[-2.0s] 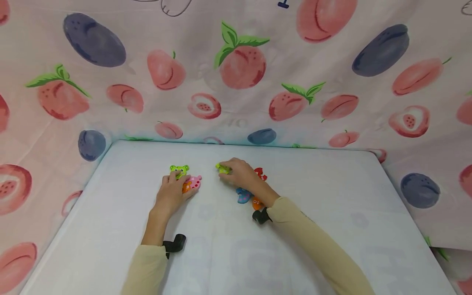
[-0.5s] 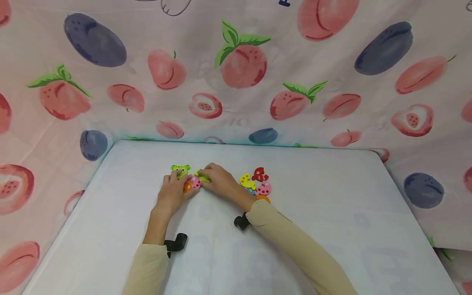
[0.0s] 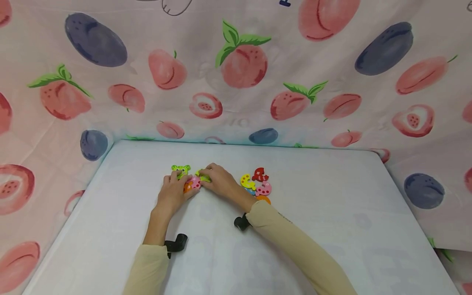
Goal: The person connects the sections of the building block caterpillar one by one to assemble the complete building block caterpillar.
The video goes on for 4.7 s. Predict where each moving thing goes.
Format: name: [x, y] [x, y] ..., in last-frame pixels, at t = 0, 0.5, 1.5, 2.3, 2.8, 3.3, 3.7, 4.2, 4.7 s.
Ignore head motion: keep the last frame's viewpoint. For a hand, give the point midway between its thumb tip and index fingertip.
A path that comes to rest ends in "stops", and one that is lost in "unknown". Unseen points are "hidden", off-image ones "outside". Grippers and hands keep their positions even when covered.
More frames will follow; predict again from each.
partly assembled block caterpillar with green head: [184, 176] [184, 176] [185, 176] [189, 178] stops
lime green caterpillar segment: [202, 177] [203, 177] [205, 178] [211, 180] stops
blue caterpillar segment: [251, 193] [251, 193] [251, 193] [251, 193] [251, 193] [251, 193] [251, 193] [242, 195] [241, 203]
left hand: [196, 183] [194, 182] [197, 182] [203, 186] [208, 189] [207, 189] [203, 194] stops
right hand: [201, 178] [201, 179] [237, 186] [270, 196] [271, 198] [269, 202] [263, 205] [249, 204] [247, 211]

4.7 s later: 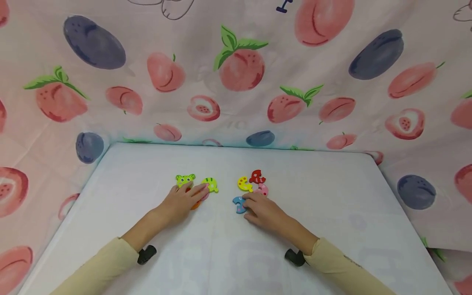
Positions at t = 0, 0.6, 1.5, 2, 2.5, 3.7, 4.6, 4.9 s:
blue caterpillar segment: [240, 204] [240, 204] [241, 205] [240, 204] [238, 202] [218, 190] stops
left hand: [202, 196] [204, 195] [209, 194] [208, 194] [208, 194] [208, 193] [215, 191] [217, 190]
right hand: [245, 213] [243, 211] [240, 206] [240, 207] [235, 203] [217, 189] stops

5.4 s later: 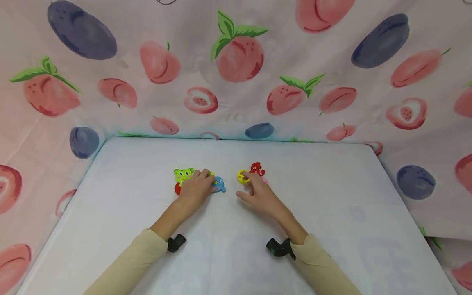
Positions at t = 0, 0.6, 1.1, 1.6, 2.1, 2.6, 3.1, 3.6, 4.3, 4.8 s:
yellow spotted caterpillar segment: [243, 176] [243, 176] [243, 176] [243, 176] [243, 176] [243, 176] [239, 187] [239, 195] [240, 197] [240, 201]
right hand: [240, 184] [262, 187] [263, 184] [265, 185] [256, 182] [244, 177] [241, 189] [239, 200] [238, 202] [238, 209]

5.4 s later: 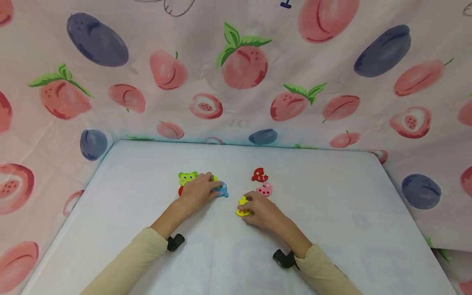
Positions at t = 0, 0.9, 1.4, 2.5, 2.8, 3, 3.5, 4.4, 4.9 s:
yellow spotted caterpillar segment: [243, 206] [230, 196] stops
right hand: [241, 214] [229, 195] [228, 193] [227, 193] [228, 194] [228, 195] [253, 206] [269, 207] [269, 201]

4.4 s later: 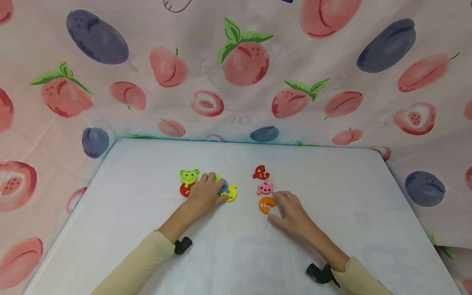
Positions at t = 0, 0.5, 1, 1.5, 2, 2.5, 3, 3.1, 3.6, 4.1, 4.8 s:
right hand: [271, 205] [270, 199] [267, 184] [259, 177] [259, 175] [260, 173] [260, 175] [260, 176] [258, 176] [257, 177] [255, 179]

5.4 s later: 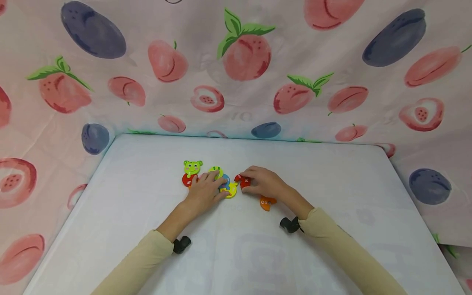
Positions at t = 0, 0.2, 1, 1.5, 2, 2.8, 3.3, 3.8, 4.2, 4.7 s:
right hand: [242, 183] [239, 185] [237, 185] [237, 186] [237, 186] [237, 186] [237, 186] [237, 187] [237, 186] [255, 184]

